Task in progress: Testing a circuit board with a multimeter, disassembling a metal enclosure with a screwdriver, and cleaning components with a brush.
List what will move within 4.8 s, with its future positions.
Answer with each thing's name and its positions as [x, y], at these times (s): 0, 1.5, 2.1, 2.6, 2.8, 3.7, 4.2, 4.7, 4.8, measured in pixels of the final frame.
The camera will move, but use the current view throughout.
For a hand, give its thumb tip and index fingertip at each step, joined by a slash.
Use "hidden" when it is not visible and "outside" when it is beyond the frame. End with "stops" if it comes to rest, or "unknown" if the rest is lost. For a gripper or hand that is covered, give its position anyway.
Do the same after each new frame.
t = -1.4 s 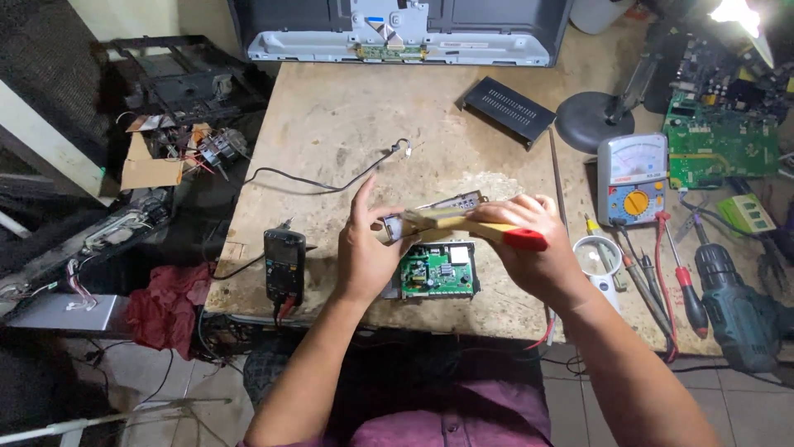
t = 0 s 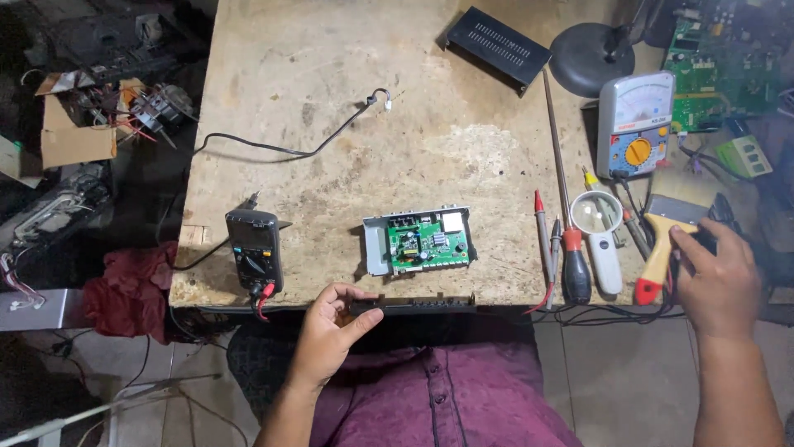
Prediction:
black front panel with buttons: [409, 305] [424, 277] [429, 275] [431, 257] [424, 229] [418, 204] stops
metal chassis with green circuit board: [418, 241] [418, 241] [422, 241] [423, 237] [421, 216] stops
left hand: [377, 313]/[364, 300] [381, 289]/[366, 269] [388, 292]/[372, 269] [381, 271]/[362, 254] [374, 241]/[355, 232] [371, 225]/[348, 187] stops
right hand: [683, 252]/[678, 231] [479, 277]/[481, 267] [479, 274]/[486, 264] [486, 254]/[492, 240] [482, 224]/[489, 208] [475, 216]/[485, 179] [473, 213]/[480, 177] stops

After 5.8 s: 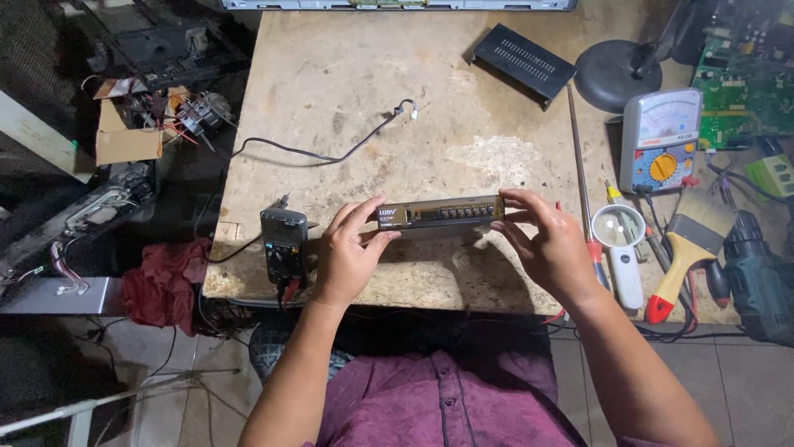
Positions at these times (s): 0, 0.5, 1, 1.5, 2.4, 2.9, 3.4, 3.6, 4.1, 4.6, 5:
black front panel with buttons: [440, 212] [440, 222] [439, 223] [442, 227] [473, 233] [460, 226] [460, 229] [461, 229] [465, 202] [459, 213] [487, 202]
metal chassis with green circuit board: [440, 230] [439, 237] [439, 237] [442, 240] [445, 240] [440, 234] [445, 239] [446, 239] [464, 221] [400, 223] [437, 199]
left hand: [395, 232]/[383, 196] [398, 241]/[385, 207] [399, 242]/[384, 208] [399, 239]/[384, 212] [445, 263]/[436, 218] [442, 252]/[431, 207] [441, 254]/[443, 213] [442, 256]/[443, 210] [419, 233]/[406, 189] [440, 231]/[430, 193] [472, 214]/[458, 169]
right hand: [496, 226]/[500, 190] [497, 235]/[500, 201] [498, 237]/[503, 203] [498, 242]/[500, 212] [462, 256]/[462, 228] [452, 248]/[455, 224] [451, 253]/[457, 228] [453, 252]/[460, 225] [523, 213]/[528, 190] [497, 235]/[508, 201] [483, 224]/[484, 185]

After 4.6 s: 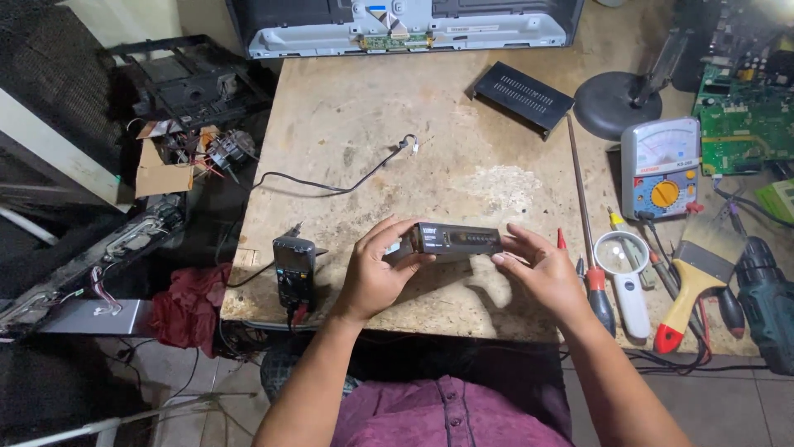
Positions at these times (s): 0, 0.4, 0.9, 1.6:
black front panel with buttons: [458, 240] [480, 230] [491, 216] [495, 210]
metal chassis with green circuit board: [402, 248] [433, 227] [449, 209] [452, 201]
left hand: [437, 257]/[427, 221] [464, 241]/[450, 199] [475, 215]/[469, 187] [475, 204]/[470, 177]
right hand: [498, 260]/[508, 227] [480, 250]/[480, 213] [492, 240]/[500, 203] [489, 236]/[504, 201]

